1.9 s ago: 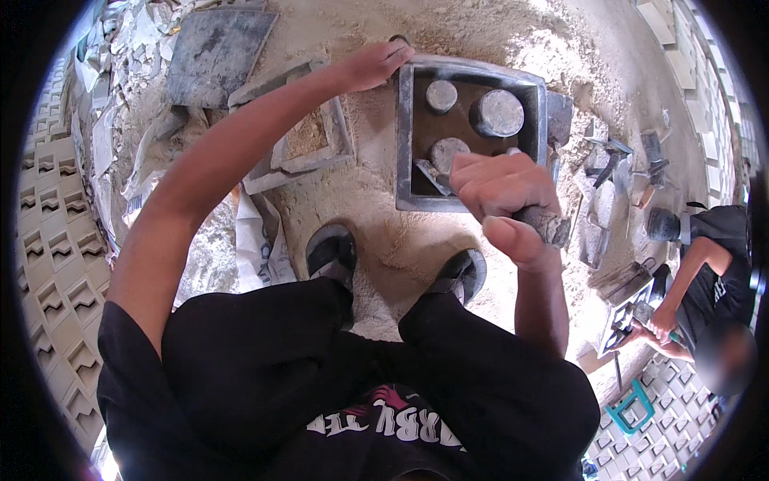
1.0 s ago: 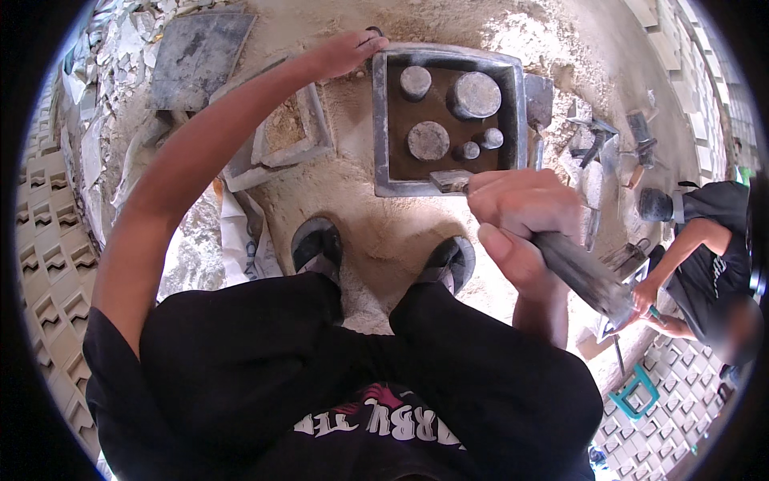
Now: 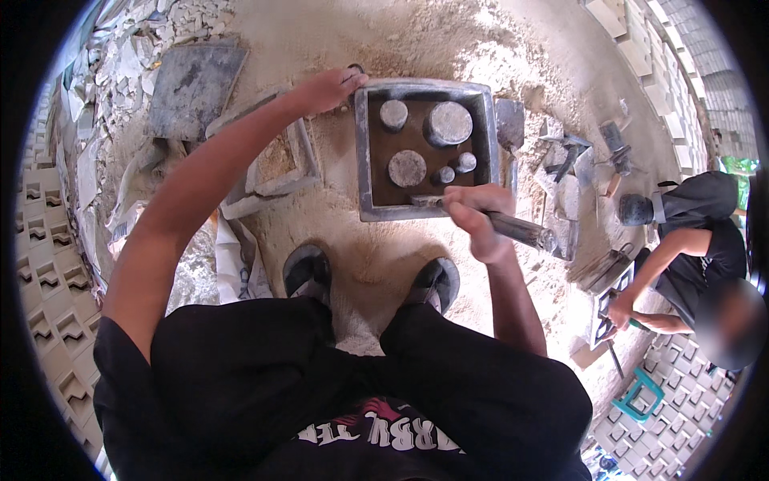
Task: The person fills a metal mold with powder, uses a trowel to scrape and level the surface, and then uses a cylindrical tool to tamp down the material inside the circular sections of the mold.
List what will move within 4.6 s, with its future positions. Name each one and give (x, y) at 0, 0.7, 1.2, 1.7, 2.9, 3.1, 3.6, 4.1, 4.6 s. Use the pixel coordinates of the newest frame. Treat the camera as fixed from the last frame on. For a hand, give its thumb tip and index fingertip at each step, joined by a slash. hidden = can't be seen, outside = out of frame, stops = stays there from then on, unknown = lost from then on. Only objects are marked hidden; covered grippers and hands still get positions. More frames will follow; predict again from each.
metal tamping tool with flat head: (500, 224) (534, 224) (522, 213) (568, 244) (554, 225) (571, 239) (538, 213) (517, 239) (555, 238)
left hand: (365, 77)/(356, 86) (360, 84)/(352, 86) (366, 86)/(367, 74) (367, 91)/(369, 77) (366, 93)/(364, 78) (364, 95)/(361, 79) (367, 94)/(362, 77) stops
right hand: (459, 209)/(482, 224) (489, 208)/(490, 225) (498, 196)/(505, 215) (523, 206)/(521, 224) (528, 181)/(524, 213) (544, 196)/(532, 226) (511, 179)/(507, 210) (511, 195)/(499, 223) (537, 189)/(515, 227)

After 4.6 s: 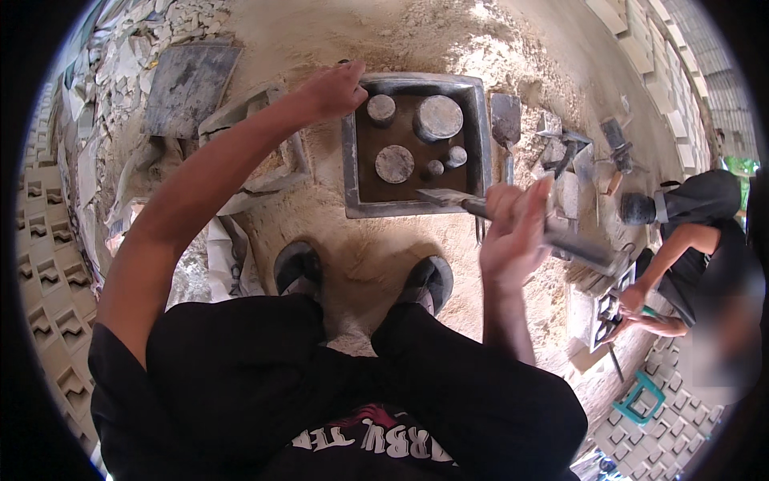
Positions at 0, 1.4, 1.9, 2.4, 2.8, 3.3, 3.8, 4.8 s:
metal tamping tool with flat head: (550, 236) (443, 185) (435, 192) (523, 208) (542, 178) (581, 227) (559, 174) (539, 124)
left hand: (366, 90)/(360, 76) (364, 89)/(360, 75) (368, 90)/(362, 75) (364, 91)/(359, 74) (361, 91)/(358, 74) (359, 94)/(356, 79) (373, 89)/(373, 71) (383, 109)/(388, 76)
right hand: (531, 183)/(508, 224) (391, 147)/(393, 193) (385, 157)/(397, 198) (494, 165)/(490, 202) (524, 151)/(507, 184) (578, 200)/(554, 208) (551, 148)/(535, 161) (516, 84)/(508, 95)

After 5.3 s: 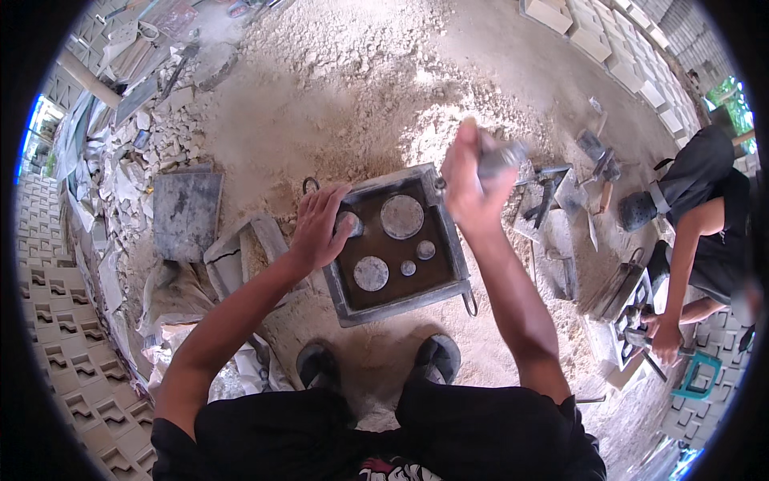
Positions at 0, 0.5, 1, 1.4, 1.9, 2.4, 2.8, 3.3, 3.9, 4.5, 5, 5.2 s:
metal tamping tool with flat head: (488, 164) (458, 150) (462, 210) (499, 204) (476, 200) (478, 155) (465, 147) (511, 222) (518, 286) (526, 297) (517, 281) (502, 244)
right hand: (453, 137)/(450, 167) (432, 140)/(433, 169) (445, 180)/(438, 195) (469, 182)/(470, 220) (460, 172)/(462, 207) (437, 132)/(436, 167) (437, 126)/(443, 161) (461, 191)/(464, 227) (492, 246)/(480, 277) (489, 253)/(476, 267) (514, 250)/(492, 267) (488, 217)/(473, 233)

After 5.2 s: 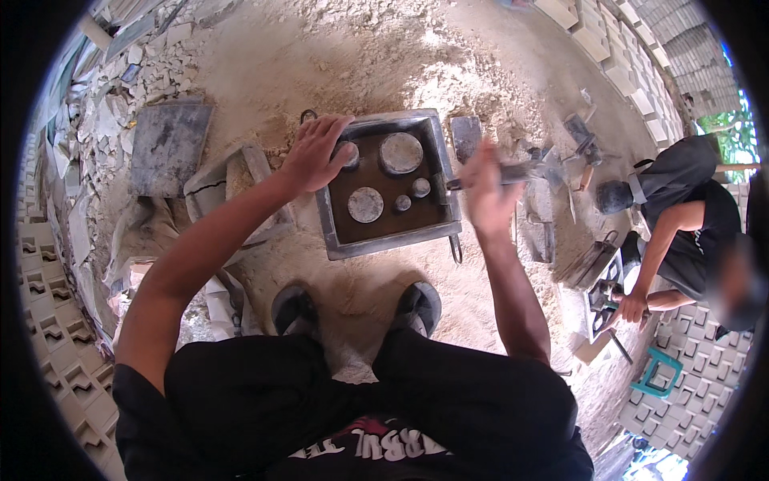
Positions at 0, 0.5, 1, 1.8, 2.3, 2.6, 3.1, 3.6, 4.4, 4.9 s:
metal tamping tool with flat head: (505, 176) (505, 172) (506, 116) (494, 167) (480, 214) (487, 214) (504, 239) (515, 220) (475, 174) (485, 202)
left hand: (346, 147)/(345, 119) (347, 148)/(349, 119) (341, 149)/(343, 119) (341, 150)/(343, 120) (341, 147)/(343, 117) (340, 145)/(342, 117) (390, 194)/(403, 170) (391, 224)/(406, 196) (388, 215)/(402, 197) (387, 216)/(404, 196)
right hand: (493, 151)/(478, 163) (502, 135)/(483, 151) (482, 83)/(470, 112) (471, 146)/(464, 176) (460, 182)/(451, 205) (466, 177)/(459, 208) (463, 203)/(469, 232) (475, 188)/(474, 216) (438, 153)/(440, 185) (459, 176)/(455, 201)

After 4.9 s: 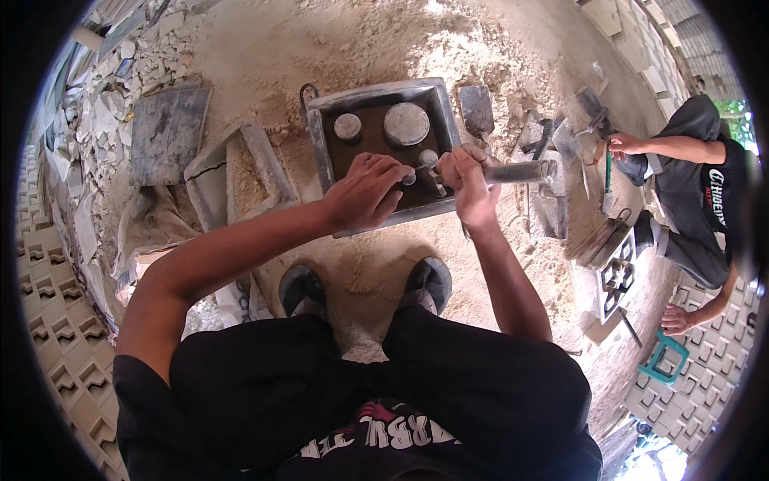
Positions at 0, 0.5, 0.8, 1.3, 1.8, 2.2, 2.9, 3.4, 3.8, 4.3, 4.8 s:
metal tamping tool with flat head: (495, 173) (507, 187) (471, 127) (458, 109) (485, 115) (448, 87) (423, 116) (443, 181) (454, 185) (440, 206) (506, 185)
left hand: (393, 190)/(410, 169) (386, 183)/(405, 169) (364, 148)/(376, 132) (347, 133)/(358, 115) (349, 134)/(359, 117) stops
right hand: (467, 146)/(463, 173) (461, 148)/(454, 183) (411, 116)/(414, 148) (404, 121)/(428, 139) (447, 104)/(459, 128) (398, 92)/(404, 118) (396, 81)/(401, 126) (392, 145)/(397, 173) (414, 151)/(413, 189) (396, 174)/(412, 205) (448, 164)/(457, 195)

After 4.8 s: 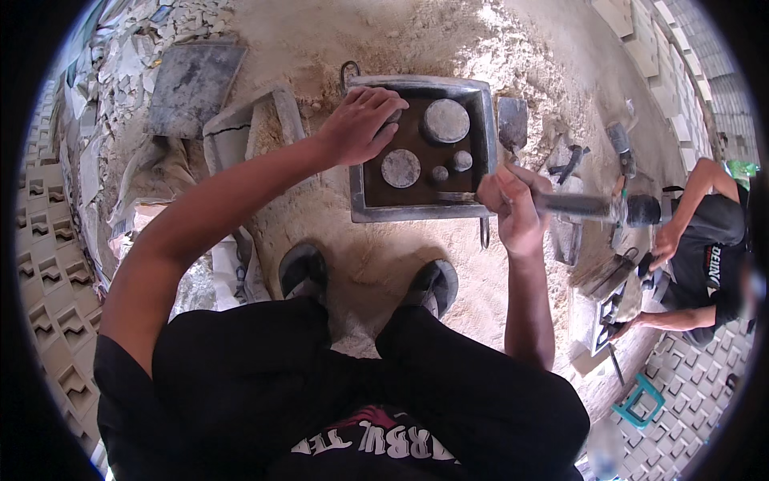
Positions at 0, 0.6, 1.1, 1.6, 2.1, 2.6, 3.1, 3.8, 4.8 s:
metal tamping tool with flat head: (543, 202) (532, 146) (494, 103) (487, 105) (509, 136) (478, 131) (471, 115) (418, 86) (371, 78)
left hand: (393, 125)/(407, 105) (393, 126)/(407, 105) (390, 125)/(405, 105) (394, 125)/(409, 105) (391, 124)/(406, 105) (359, 49)/(379, 45) (412, 105)/(416, 79) (463, 72)/(442, 100) (430, 55)/(409, 90)
right hand: (492, 170)/(494, 203) (488, 108)/(483, 145) (461, 78)/(458, 119) (460, 94)/(456, 130) (490, 105)/(477, 136) (420, 110)/(428, 131) (449, 125)/(456, 91) (486, 145)/(495, 132) (484, 149)/(489, 144)

